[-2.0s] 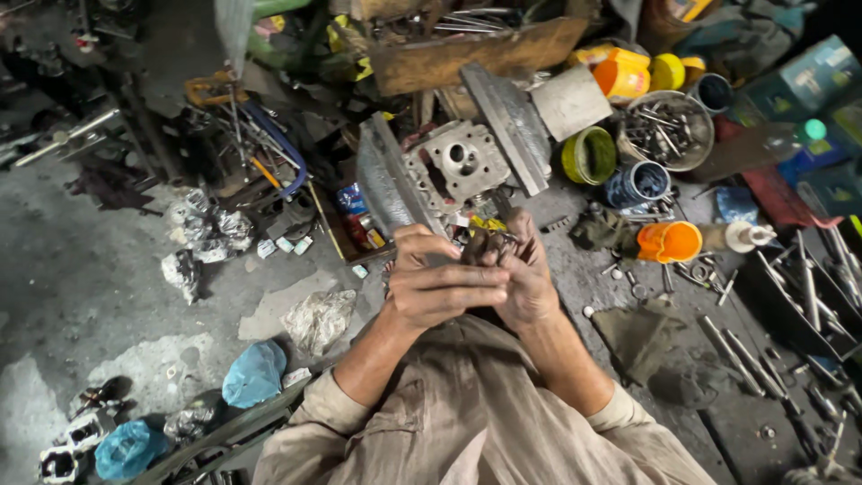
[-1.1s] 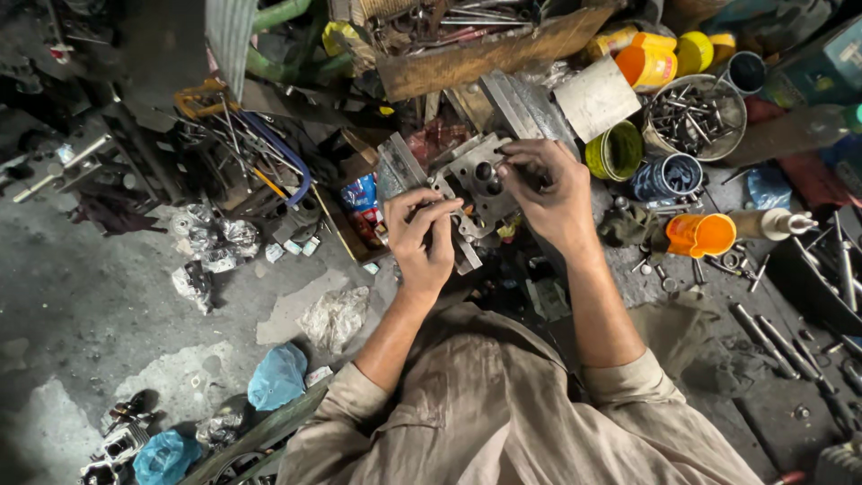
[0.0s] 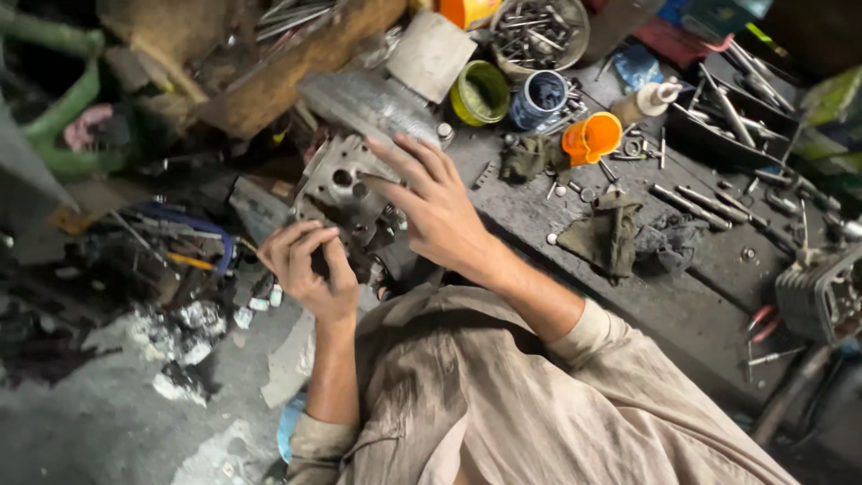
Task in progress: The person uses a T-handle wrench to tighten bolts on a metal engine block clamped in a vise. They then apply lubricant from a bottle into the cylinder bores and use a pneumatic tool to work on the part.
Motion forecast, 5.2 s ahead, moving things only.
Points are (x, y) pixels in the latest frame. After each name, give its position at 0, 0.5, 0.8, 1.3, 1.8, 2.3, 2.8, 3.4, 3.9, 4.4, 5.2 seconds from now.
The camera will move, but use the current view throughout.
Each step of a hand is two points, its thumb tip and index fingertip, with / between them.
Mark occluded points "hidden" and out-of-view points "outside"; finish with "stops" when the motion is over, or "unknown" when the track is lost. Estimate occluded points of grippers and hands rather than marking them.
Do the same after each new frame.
plastic oil bottle with green cap: (620, 19) (620, 19) (620, 19) (620, 19) (620, 19) (620, 19) (620, 19) (620, 19) (620, 19) (620, 19) (601, 49)
small olive green rag: (532, 158) (544, 174) (620, 176) (619, 184) stops
left hand: (329, 231)/(333, 231) (333, 219)/(324, 217) (327, 224)/(319, 223) (340, 219)/(335, 219) (385, 215)/(353, 176) (387, 236)/(359, 179) (356, 260)/(377, 162) (353, 270)/(368, 187) (349, 272)/(368, 185) (349, 251)/(344, 192) (399, 335)/(426, 300)
right hand: (418, 221)/(375, 184) (531, 181)/(540, 156) (630, 198)/(648, 163) (515, 167)/(518, 140) (415, 217)/(412, 205) (405, 214)/(400, 212) (398, 227)/(389, 217) (390, 239)/(391, 240) (384, 244)/(376, 251) (476, 208)/(455, 190) (564, 59)/(615, 27)

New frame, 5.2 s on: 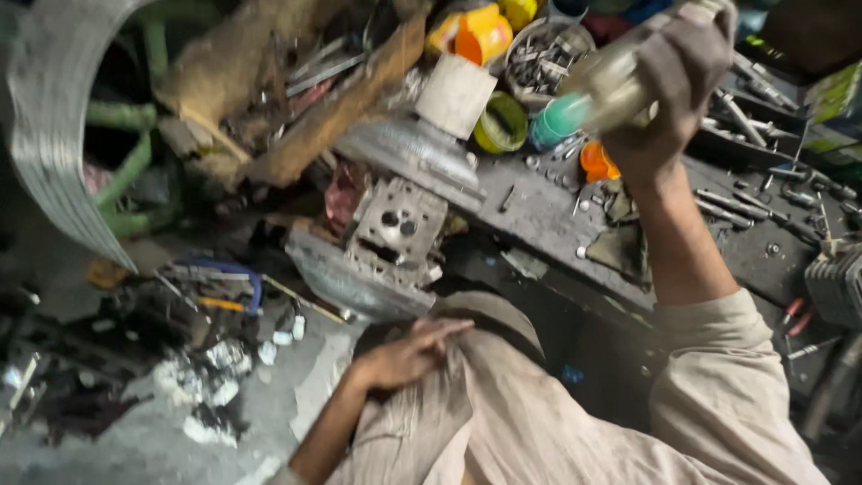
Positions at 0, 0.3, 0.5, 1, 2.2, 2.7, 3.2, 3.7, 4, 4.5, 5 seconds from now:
plastic oil bottle with green cap: (626, 81) (517, 166) (515, 169) (639, 88) (566, 110) (710, 60) (657, 32) (594, 50) stops
left hand: (443, 363)/(465, 325) (461, 285)/(457, 273) (459, 278)/(460, 264) unknown
right hand: (588, 90)/(641, 62) (495, 186)/(472, 193) (490, 180)/(476, 187) (601, 114)/(690, 55) (561, 120)/(611, 79) (710, 59)/(769, 17) (627, 15)/outside (474, 221)/(481, 211) (433, 250)/(452, 207) (433, 248)/(454, 204) (441, 231)/(458, 196)

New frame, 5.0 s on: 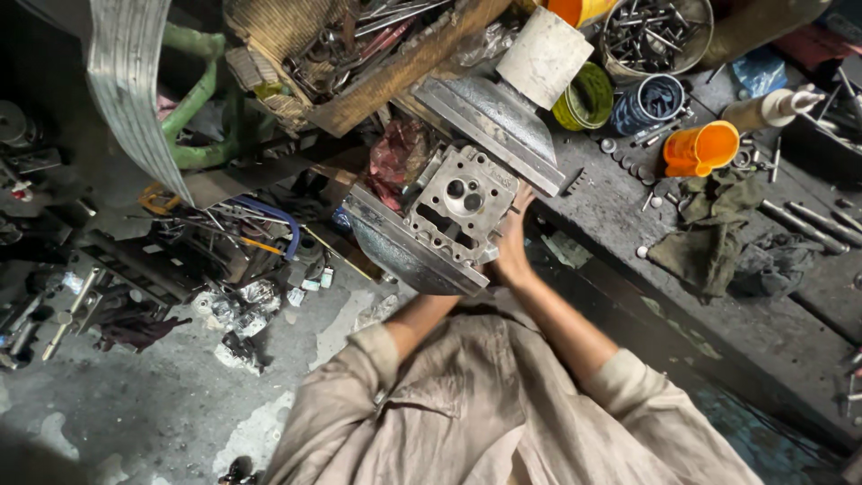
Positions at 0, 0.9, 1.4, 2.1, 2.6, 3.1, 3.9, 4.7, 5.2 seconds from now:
right hand: (497, 206)/(519, 170) (495, 180)/(521, 142) (504, 176)/(538, 142) (492, 211)/(518, 173) (490, 209)/(511, 169) (511, 180)/(537, 149) (498, 186)/(518, 150) (501, 214)/(518, 171) (536, 207)/(529, 176)

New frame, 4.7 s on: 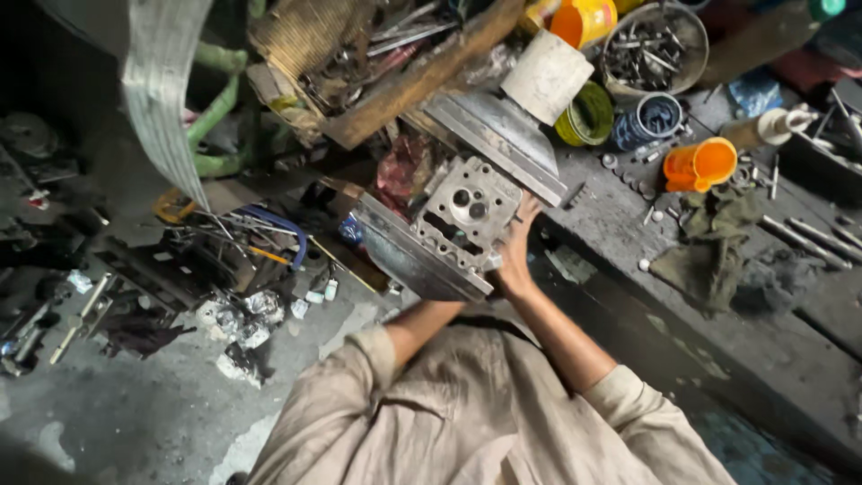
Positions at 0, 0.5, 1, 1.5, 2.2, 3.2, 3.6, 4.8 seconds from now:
right hand: (505, 226)/(523, 184) (540, 217)/(533, 187) (547, 235)/(536, 193) (507, 254)/(508, 228) (495, 233)/(531, 193) (474, 221)/(510, 183) (495, 223)/(518, 187) (507, 212)/(521, 186)

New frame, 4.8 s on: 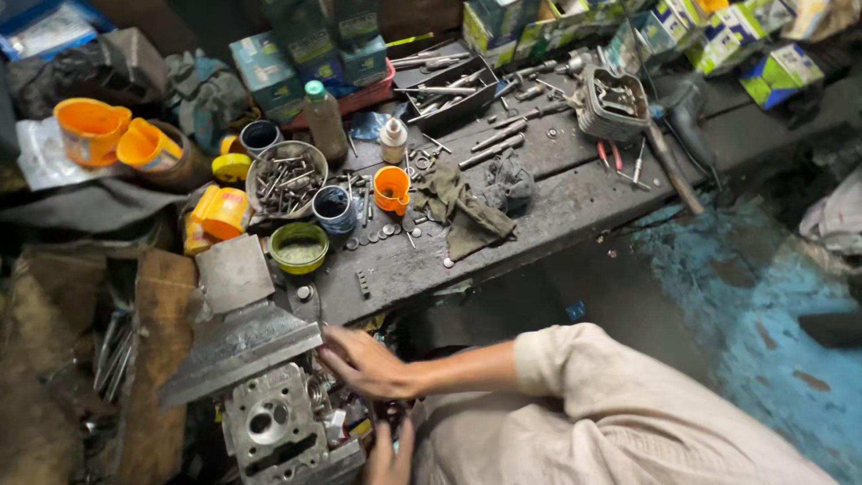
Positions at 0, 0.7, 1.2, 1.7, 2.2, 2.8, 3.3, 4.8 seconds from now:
left hand: (426, 421)/(372, 388) (330, 443)/(233, 412) (340, 477)/(250, 432) (334, 470)/(238, 411) (332, 465)/(276, 421) (329, 472)/(273, 433) (314, 456)/(244, 428) (471, 450)/(464, 436)
right hand: (328, 358)/(318, 330) (365, 396)/(330, 386) (343, 390)/(339, 391) (343, 397)/(333, 406) (349, 401)/(346, 414) (348, 399)/(337, 405) (347, 395)/(341, 399) (521, 197)/(521, 177)

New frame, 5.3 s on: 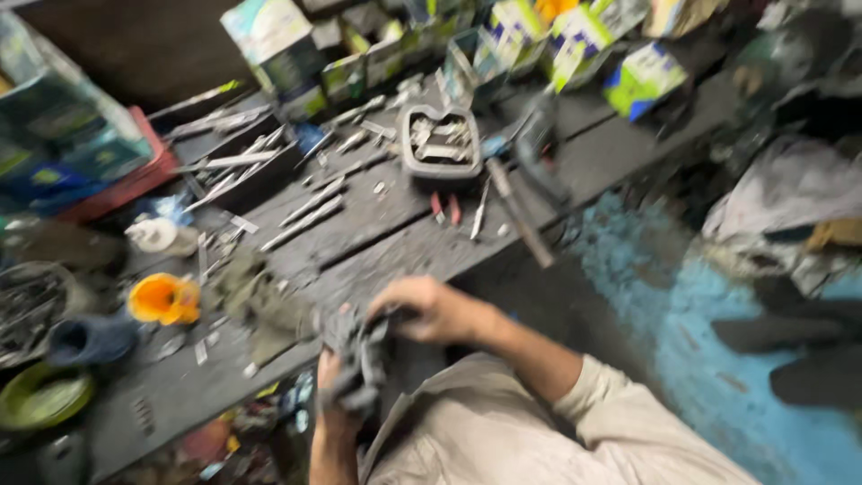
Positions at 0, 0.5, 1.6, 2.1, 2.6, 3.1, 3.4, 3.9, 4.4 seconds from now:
dark grey rag: (357, 353) (308, 272) (301, 239) stops
grey power drill: (537, 141) (537, 141) (463, 180) (431, 328) (444, 377) outside outside (278, 484) (257, 460)
left hand: (350, 366)/(346, 318) (328, 275)/(307, 265) (391, 212)/(410, 195) (426, 326)/(415, 287) (471, 389)/(459, 361) (355, 474)/(345, 467) outside (246, 474)/outside (229, 458)/(224, 468)
right hand: (395, 328)/(374, 312) (510, 199)/(521, 176) (511, 244)/(493, 165) (492, 350)/(481, 322) (479, 375)/(462, 367) outside/(386, 466) outside/(365, 467) (338, 440)/(318, 432) (298, 420)/(285, 417)

